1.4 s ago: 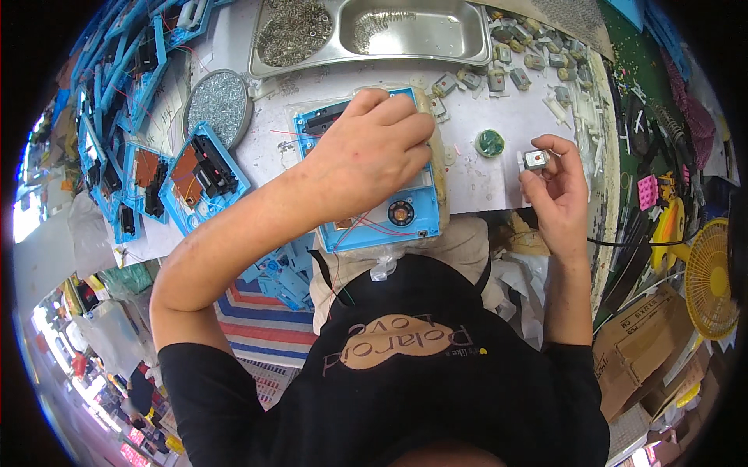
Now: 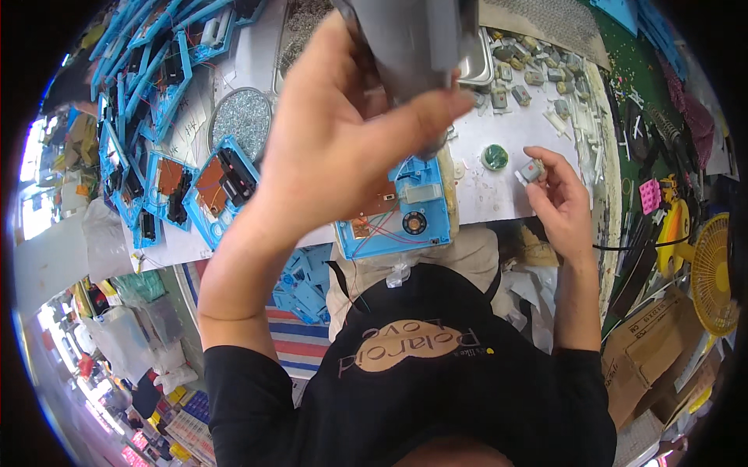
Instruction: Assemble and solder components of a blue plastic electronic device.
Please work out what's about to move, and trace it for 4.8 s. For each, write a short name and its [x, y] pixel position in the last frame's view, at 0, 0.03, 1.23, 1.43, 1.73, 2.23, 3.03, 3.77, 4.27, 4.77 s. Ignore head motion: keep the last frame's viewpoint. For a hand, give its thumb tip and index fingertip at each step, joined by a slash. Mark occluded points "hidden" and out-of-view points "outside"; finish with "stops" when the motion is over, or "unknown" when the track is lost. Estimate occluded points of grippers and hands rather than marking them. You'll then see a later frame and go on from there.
small silver DC motor: [532, 172] [529, 170] [518, 160] [527, 156] [537, 160] [524, 171] [438, 206] [416, 219] [407, 240] [425, 239]
gray electric screwdriver: [411, 47] [409, 52] [329, 12] outside outside hidden hidden hidden hidden hidden
left hand: [468, 68]/[422, 4] [464, 96]/[423, 23] [364, 83]/[380, 38] [355, 84]/[375, 48] [352, 71]/[366, 52] [293, 115]/[292, 113] [401, 222]/[404, 206] [414, 244]/[400, 198] [403, 245]/[394, 234] [403, 246]/[395, 235]
right hand: [530, 189]/[527, 154] [528, 186]/[524, 151] [523, 177]/[509, 138] [531, 174]/[516, 133] [539, 177]/[526, 136] [528, 192]/[512, 140] [458, 226]/[431, 172] [441, 235]/[409, 195] [432, 248]/[421, 227] [443, 244]/[434, 231]

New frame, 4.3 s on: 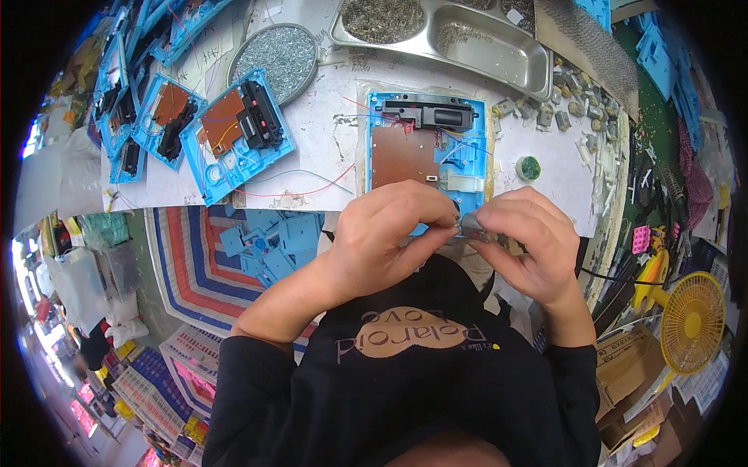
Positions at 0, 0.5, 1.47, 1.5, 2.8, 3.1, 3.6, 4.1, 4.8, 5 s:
small silver DC motor: [471, 224] [481, 228] [524, 176] [522, 174] [475, 160] [468, 149] [470, 150] stops
black-handled soldering iron: hidden hidden hidden hidden hidden hidden hidden hidden [676, 225] [684, 242]
left hand: [445, 229]/[448, 215] [441, 229]/[441, 216] [451, 142]/[445, 141] [450, 148]/[446, 147] [426, 204]/[436, 195] [425, 211]/[439, 196] [447, 150]/[460, 131] [438, 169]/[460, 158] [450, 153]/[459, 143] [453, 154]/[465, 145]
right hand: [472, 238]/[482, 215] [480, 236]/[489, 222] [520, 187]/[527, 164] [516, 187]/[523, 164] [485, 174]/[489, 151] [478, 163]/[482, 142] [486, 168]/[489, 144] [621, 214]/[628, 202] [684, 221]/[677, 224] [692, 245]/[687, 241]

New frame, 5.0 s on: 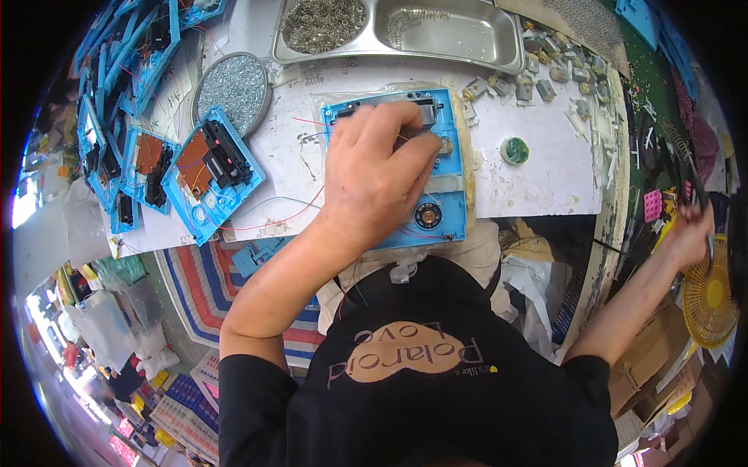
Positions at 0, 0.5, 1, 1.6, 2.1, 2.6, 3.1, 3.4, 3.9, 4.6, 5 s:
black-handled soldering iron: [697, 201] [544, 207] [524, 205] [523, 206] [529, 205] [543, 199] [544, 202] [548, 201] [546, 200] [527, 209] [524, 212]
left hand: [422, 155]/[432, 144] [425, 149]/[431, 139] [426, 149]/[432, 139] [424, 147]/[431, 139] [424, 153]/[423, 144] [424, 147]/[431, 139] [425, 151]/[435, 139] [402, 184]/[433, 163] [378, 170]/[389, 142] [420, 168]/[427, 160] [421, 172]/[433, 162]
right hand: [704, 203]/[699, 199] [542, 220]/[554, 196] [513, 214]/[525, 192] [514, 215]/[525, 199] [520, 216]/[532, 195] [534, 213]/[550, 191] [535, 216]/[550, 194] [538, 215]/[554, 193] [535, 213]/[552, 191] [518, 221]/[531, 200] [514, 224]/[528, 205]

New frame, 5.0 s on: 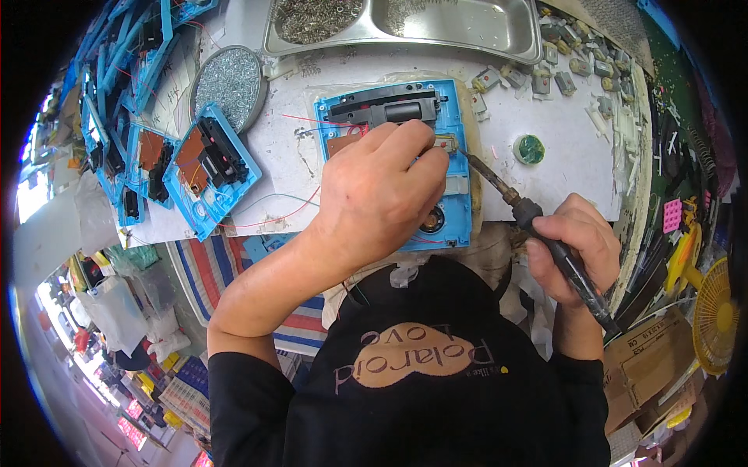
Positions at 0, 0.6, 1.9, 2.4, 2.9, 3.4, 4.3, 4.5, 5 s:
black-handled soldering iron: [536, 223] [534, 223] [549, 227] [550, 228] [555, 228] [549, 215] [424, 87] [446, 77] [426, 82]
thin red wire: [304, 118] [304, 118] [304, 118] [304, 118] [322, 125] [342, 133] [393, 133] [398, 125] [385, 123]
left hand: [426, 171]/[437, 160] [437, 172]/[439, 160] [434, 166]/[438, 158] [436, 171]/[434, 162] [388, 152]/[377, 104] [331, 144]/[330, 131] [394, 141]/[388, 131] [390, 143]/[384, 132] [372, 136]/[372, 129]
right hand: [524, 235]/[540, 217] [522, 236]/[537, 217] [536, 241]/[552, 225] [537, 241]/[554, 227] [543, 237]/[559, 222] [539, 230]/[560, 207] [417, 134]/[400, 65] [429, 129]/[416, 60] [407, 132]/[392, 63]

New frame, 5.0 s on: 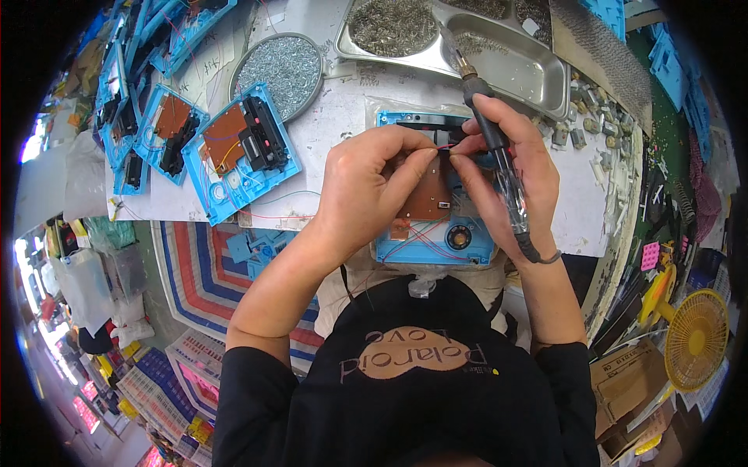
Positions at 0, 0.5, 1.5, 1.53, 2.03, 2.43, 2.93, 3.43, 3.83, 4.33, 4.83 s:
black-handled soldering iron: [489, 121] [488, 122] [520, 230] [519, 229] [513, 228] [523, 230] [527, 228] [517, 221] stops
right hand: [457, 158]/[471, 100] [456, 156]/[472, 102] [504, 238]/[525, 223] [502, 237]/[522, 222] [497, 230]/[510, 223] [506, 237]/[525, 226] [513, 235]/[534, 222] [503, 225]/[520, 213] [502, 222]/[518, 209] stops

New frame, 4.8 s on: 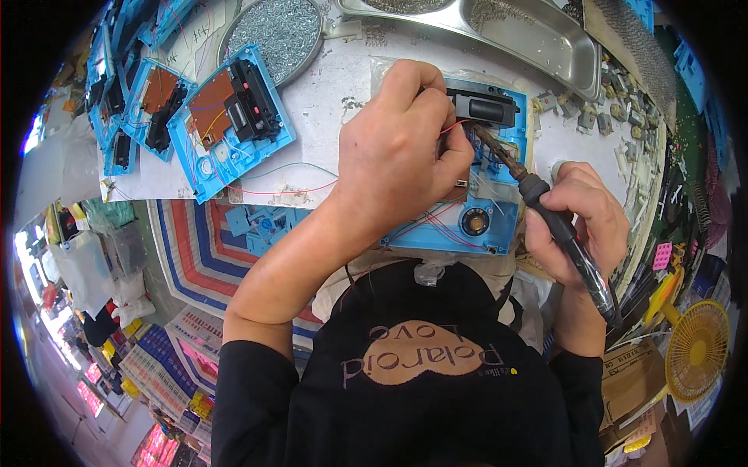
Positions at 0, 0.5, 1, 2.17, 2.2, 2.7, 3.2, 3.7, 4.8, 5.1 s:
black-handled soldering iron: [545, 204] [560, 224] [563, 230] [570, 263] [568, 260] [553, 252] [551, 249] [591, 258] [560, 252] [555, 248]
left hand: [449, 126]/[440, 121] [446, 126]/[440, 121] [447, 127]/[439, 120] [457, 204]/[469, 195] stops
right hand: [528, 208]/[549, 194] [544, 232]/[573, 222] [545, 235]/[575, 227] [565, 282]/[585, 262] [562, 279]/[582, 260] [548, 268]/[561, 247] [545, 264]/[555, 242] [588, 278]/[604, 253] [555, 267]/[569, 244] [550, 264]/[562, 241]

